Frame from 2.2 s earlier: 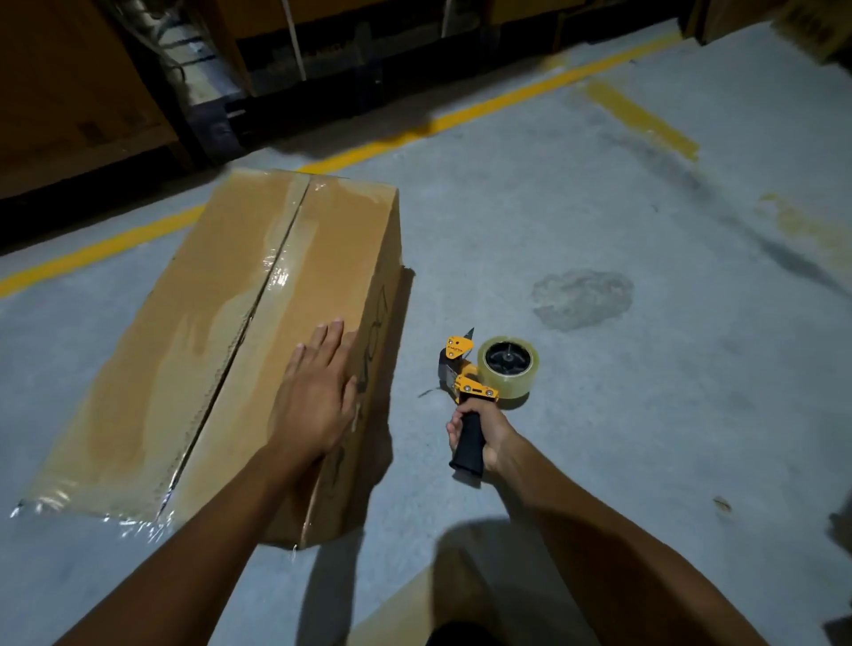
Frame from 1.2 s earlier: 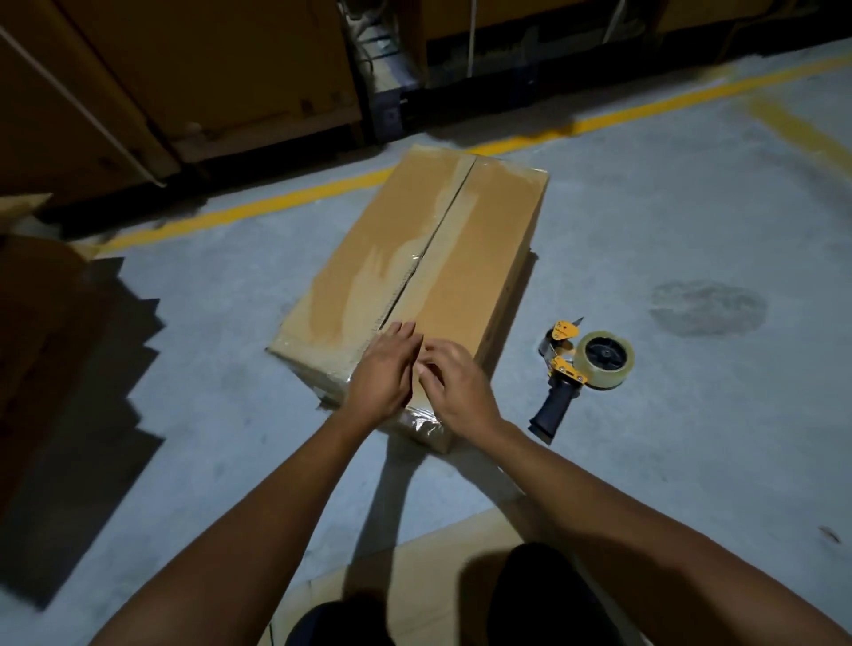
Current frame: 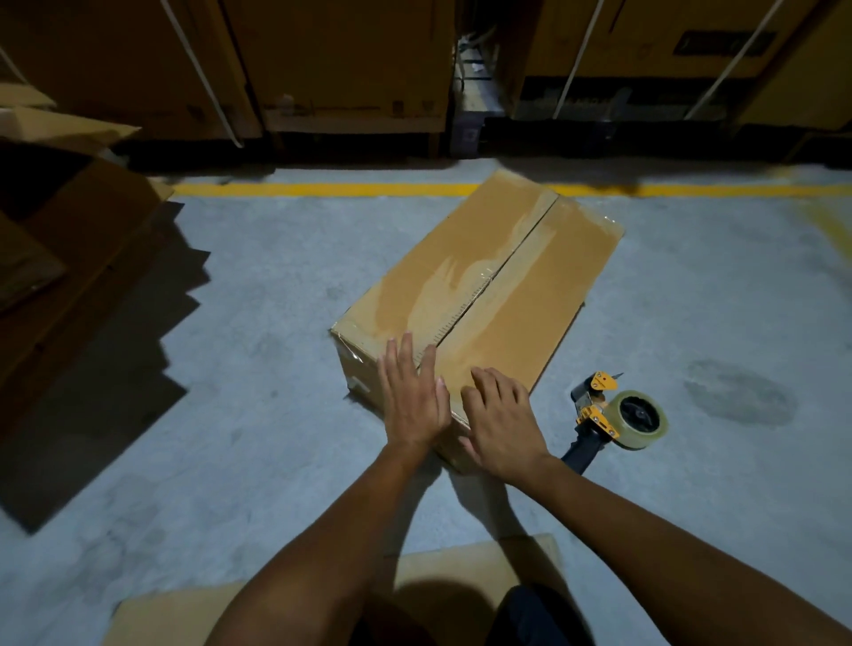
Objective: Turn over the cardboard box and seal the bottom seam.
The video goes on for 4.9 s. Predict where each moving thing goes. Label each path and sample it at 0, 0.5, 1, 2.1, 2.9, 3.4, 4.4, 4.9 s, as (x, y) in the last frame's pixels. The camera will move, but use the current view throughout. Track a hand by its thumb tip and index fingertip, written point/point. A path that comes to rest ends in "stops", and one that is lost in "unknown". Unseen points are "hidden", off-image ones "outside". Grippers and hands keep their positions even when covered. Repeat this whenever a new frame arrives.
taped cardboard box with pale patches: (477, 304) (477, 304) (477, 304) (477, 304) (477, 304) (477, 304) (482, 355) (634, 284)
left hand: (439, 379)/(428, 349) (389, 353)/(349, 351) (323, 342)/(305, 337) (327, 336)/(333, 322) (356, 313)/(354, 301) (359, 315)/(344, 312) (406, 274)/(392, 290) (551, 115)/(498, 145)
right hand: (457, 433)/(474, 399) (412, 376)/(418, 363) (383, 358)/(412, 348) (351, 357)/(359, 318) (401, 389)/(376, 340) (434, 408)/(453, 360) (623, 359)/(607, 378) outside

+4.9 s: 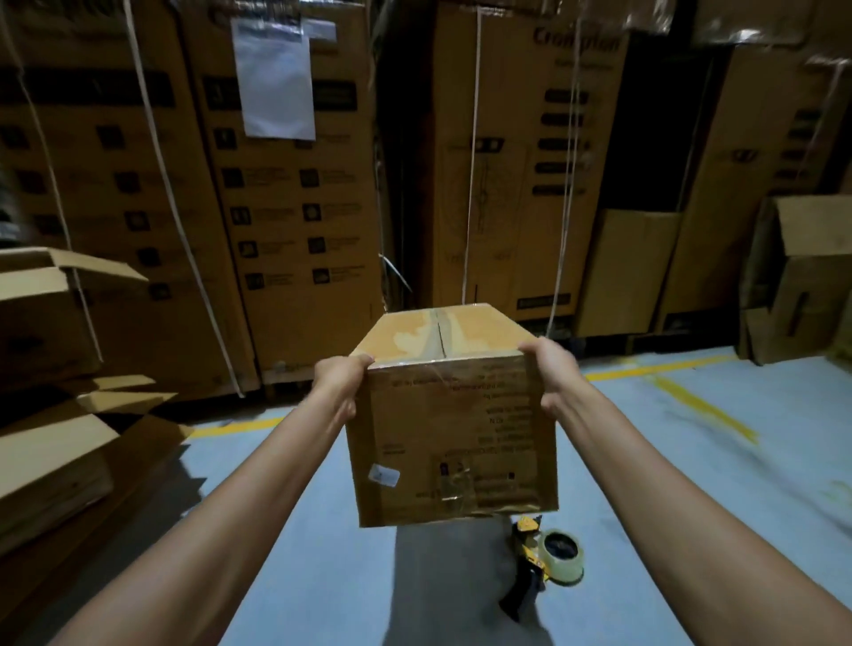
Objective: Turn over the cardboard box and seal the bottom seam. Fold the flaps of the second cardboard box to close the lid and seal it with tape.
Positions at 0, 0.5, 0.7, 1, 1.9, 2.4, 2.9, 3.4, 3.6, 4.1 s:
taped cardboard box with pale patches: (450, 413) (511, 346) (522, 357) (525, 389) (516, 392) (524, 389) stops
left hand: (374, 355)/(365, 365) (453, 310)/(449, 314) (478, 335)/(470, 330) (496, 379)/(486, 372) (507, 393)/(496, 387) (463, 363)/(451, 356) (327, 392)/(312, 376) outside outside outside
right hand: (517, 345)/(519, 350) (568, 276)/(571, 288) (567, 318)/(575, 322) (572, 369)/(575, 374) (551, 378)/(560, 374) (506, 369)/(509, 366) (379, 385)/(378, 374) (167, 352)/(181, 324) (102, 318)/(113, 294) (34, 259)/(32, 247)

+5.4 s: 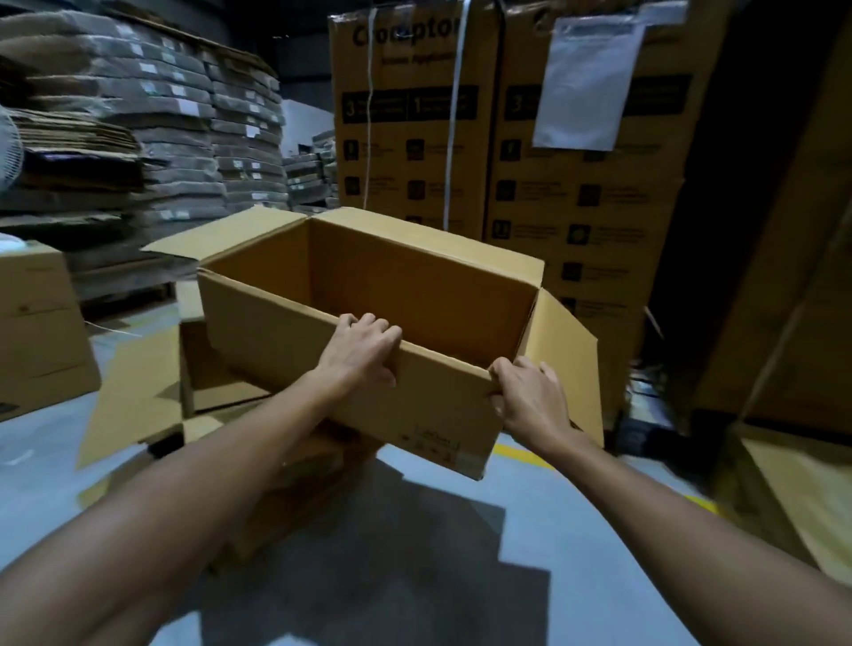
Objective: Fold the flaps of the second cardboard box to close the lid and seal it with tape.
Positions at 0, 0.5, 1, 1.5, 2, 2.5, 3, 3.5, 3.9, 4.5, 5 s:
brown cardboard box with boAt logo: (379, 333) (553, 463) (560, 561) (535, 553) (536, 570) (556, 637) outside outside outside outside outside
left hand: (393, 375)/(393, 340) (560, 537)/(568, 485) (565, 609)/(567, 585) (555, 617)/(554, 633) (545, 626)/(542, 640) outside outside outside outside outside outside
right hand: (494, 390)/(491, 379) (696, 629)/(697, 596) outside/(626, 641) outside outside outside outside outside outside outside outside

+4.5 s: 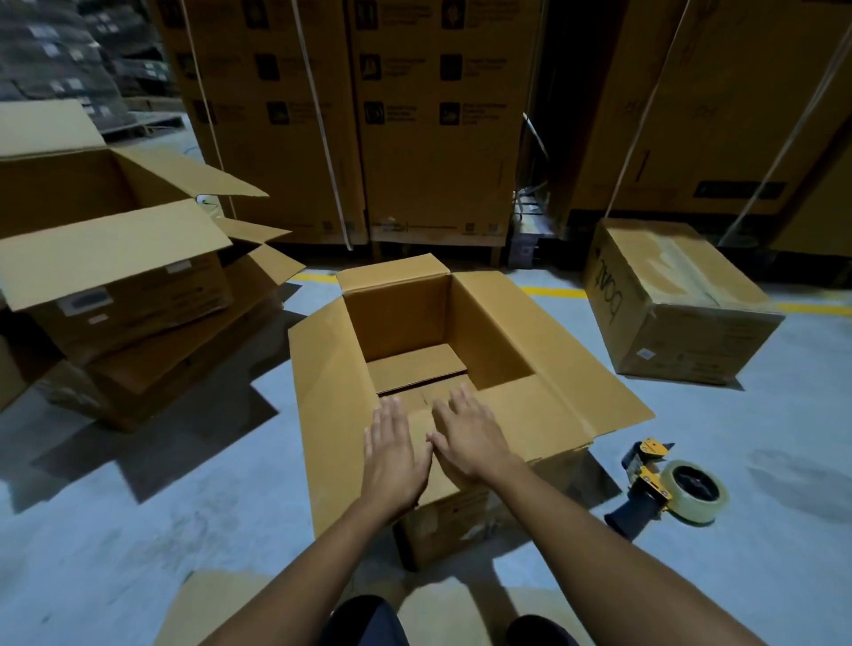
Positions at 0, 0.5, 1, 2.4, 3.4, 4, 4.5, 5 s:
brown cardboard box with boAt logo: (439, 400) (438, 401) (441, 398) (416, 365) (444, 390) (466, 400) (466, 410) (464, 409)
left hand: (430, 435)/(398, 399) (428, 452)/(422, 456) (449, 450)/(451, 441) (350, 282)/(358, 288) (367, 346)/(348, 333) (297, 374)/(310, 375) (485, 400)/(448, 381) (499, 413)/(466, 382)
right hand: (429, 430)/(435, 403) (454, 441)/(462, 451) (464, 445)/(478, 444) (476, 244)/(458, 257) (380, 345)/(382, 325) (374, 438)/(374, 430) (502, 404)/(489, 418) (556, 420)/(552, 407)

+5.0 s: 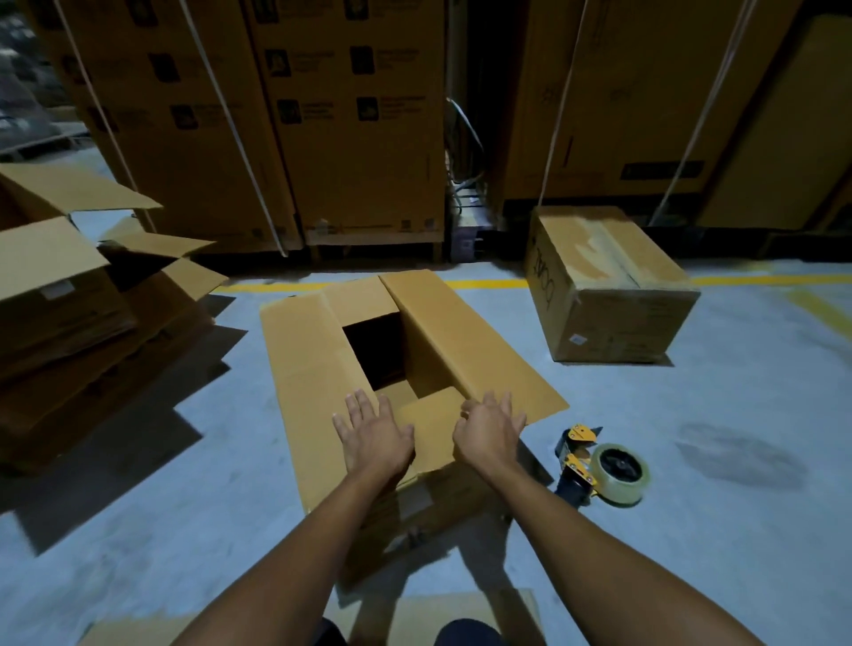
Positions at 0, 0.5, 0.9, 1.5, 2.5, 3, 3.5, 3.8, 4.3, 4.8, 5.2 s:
yellow and black tape dispenser: (594, 472) (594, 472) (594, 472) (594, 472) (594, 472) (594, 472) (594, 472) (593, 471) (588, 479) (601, 380) (442, 343)
brown cardboard box with boAt logo: (399, 413) (392, 417) (371, 425) (368, 425) (402, 391) (397, 437) (378, 429) stops
left hand: (410, 418)/(379, 389) (375, 411)/(379, 403) (376, 443)/(375, 419) (353, 418)/(335, 400) (305, 311)/(279, 314) (261, 411)/(220, 403) (496, 423)/(490, 388) (553, 407)/(543, 377) (550, 404)/(542, 373) (515, 391)/(497, 367) (305, 389)/(295, 375)
right hand: (466, 420)/(466, 406) (516, 395)/(522, 383) (388, 435)/(410, 435) (382, 440)/(406, 413) (388, 359)/(372, 331) (378, 418)/(368, 391) (506, 420)/(507, 406) (584, 459)/(580, 469) (550, 486)/(559, 493) (581, 420)/(591, 423) (416, 397)/(422, 397)

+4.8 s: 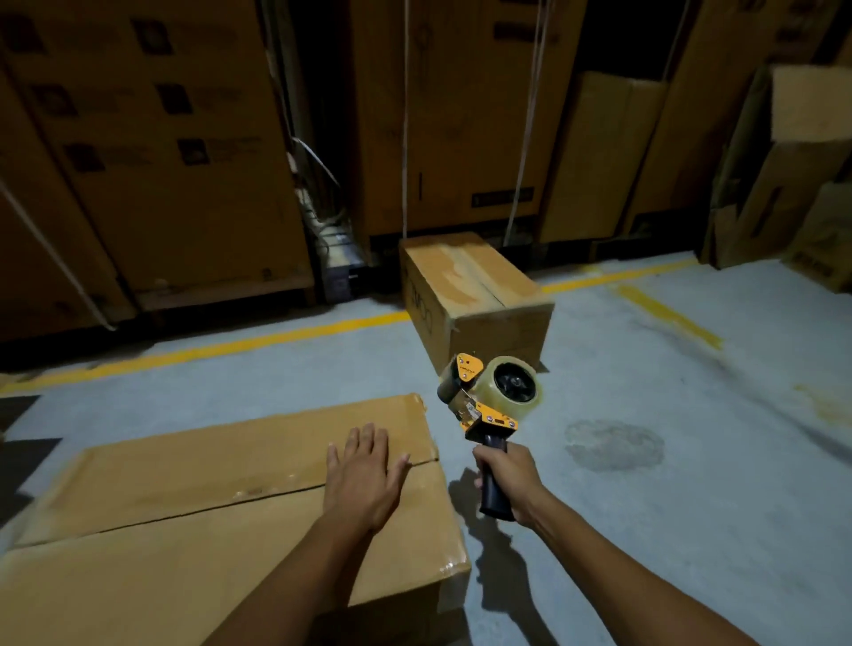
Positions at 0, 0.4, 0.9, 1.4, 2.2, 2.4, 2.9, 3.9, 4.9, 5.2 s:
yellow and black tape dispenser: (490, 406) (321, 407) (187, 453) (113, 464) (107, 483) (111, 487) (109, 489) (175, 484) (154, 491) (224, 484)
left hand: (404, 449)/(383, 424) (129, 522)/(116, 502) (28, 570)/(48, 558) outside outside outside/(8, 590) outside (5, 604)/(12, 556) (16, 586)/(49, 557) (55, 584)/(60, 529)
right hand: (475, 462)/(485, 464) (286, 494)/(293, 493) (121, 559)/(152, 535) (75, 555)/(91, 526) (89, 536)/(95, 510) (93, 541)/(100, 515) (98, 541)/(88, 525) (160, 529)/(181, 526) (165, 524)/(169, 526) (238, 521)/(248, 519)

